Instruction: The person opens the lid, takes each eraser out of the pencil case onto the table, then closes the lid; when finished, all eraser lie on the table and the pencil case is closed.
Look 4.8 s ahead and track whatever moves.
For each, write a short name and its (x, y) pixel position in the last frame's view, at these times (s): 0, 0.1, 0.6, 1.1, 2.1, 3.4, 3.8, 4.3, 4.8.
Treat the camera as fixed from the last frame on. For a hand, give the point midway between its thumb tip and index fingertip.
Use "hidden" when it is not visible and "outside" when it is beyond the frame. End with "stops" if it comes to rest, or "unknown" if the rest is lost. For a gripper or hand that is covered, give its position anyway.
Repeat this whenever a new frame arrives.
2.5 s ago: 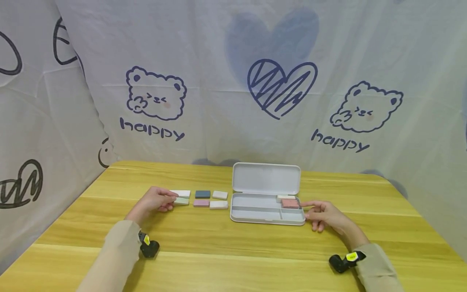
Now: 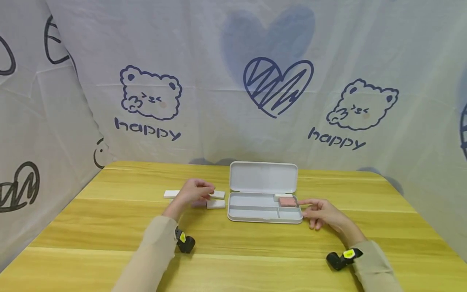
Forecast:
left hand: (213, 186) (217, 187) (235, 187) (255, 189) (277, 194) (280, 194) (284, 194) stops

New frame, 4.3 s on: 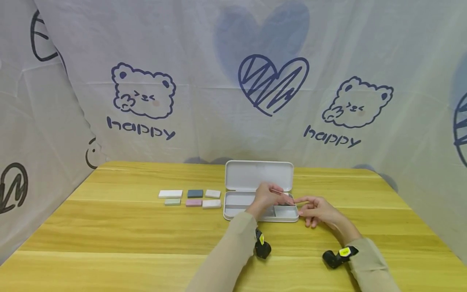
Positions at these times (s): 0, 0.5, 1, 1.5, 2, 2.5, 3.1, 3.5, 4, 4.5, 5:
salmon pink eraser: (287, 200) (286, 199) (286, 198) (276, 194) (263, 191) (248, 191) (229, 194) (218, 199) (214, 208) (211, 210) (213, 212)
left hand: (282, 193) (282, 193) (279, 191) (269, 187) (256, 184) (242, 184) (223, 189) (212, 195) (209, 203) (206, 205) (207, 205)

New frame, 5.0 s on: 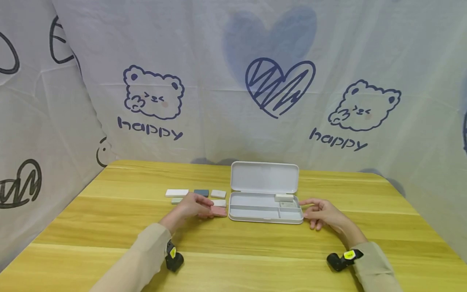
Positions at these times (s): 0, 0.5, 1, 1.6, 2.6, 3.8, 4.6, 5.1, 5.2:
left hand: (212, 205) (211, 206) (211, 200) (229, 195) (261, 192) (278, 197) (281, 198) stops

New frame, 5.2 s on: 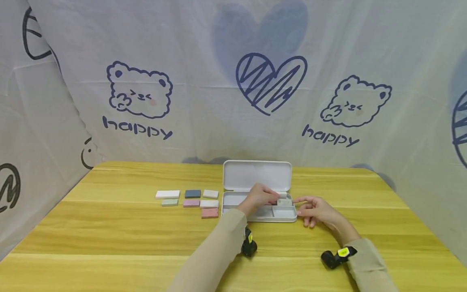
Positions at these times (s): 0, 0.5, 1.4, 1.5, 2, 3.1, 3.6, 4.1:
gray eraser: (285, 202) (285, 202) (285, 201) (285, 201) (281, 199) (261, 192) (244, 192) (224, 194)
left hand: (275, 196) (277, 198) (276, 200) (275, 200) (273, 195) (253, 186) (237, 186) (217, 189)

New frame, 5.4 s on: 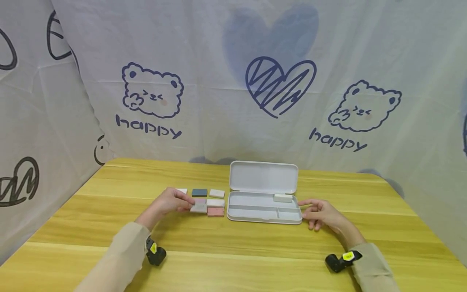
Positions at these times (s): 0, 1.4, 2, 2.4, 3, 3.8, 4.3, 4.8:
left hand: (194, 202) (195, 194) (215, 188) (233, 188) (255, 187) (272, 189) (276, 193) (274, 194)

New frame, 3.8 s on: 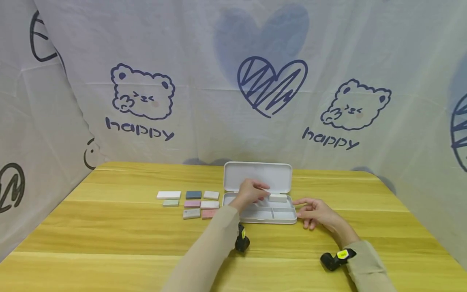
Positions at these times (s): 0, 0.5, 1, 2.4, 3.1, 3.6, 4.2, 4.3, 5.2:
thick white eraser: (277, 198) (277, 198) (278, 198) (278, 198) (279, 200) (280, 199) (274, 196) (273, 196) (247, 200)
left hand: (266, 189) (270, 193) (268, 194) (269, 195) (271, 194) (271, 191) (265, 188) (263, 189) (239, 192)

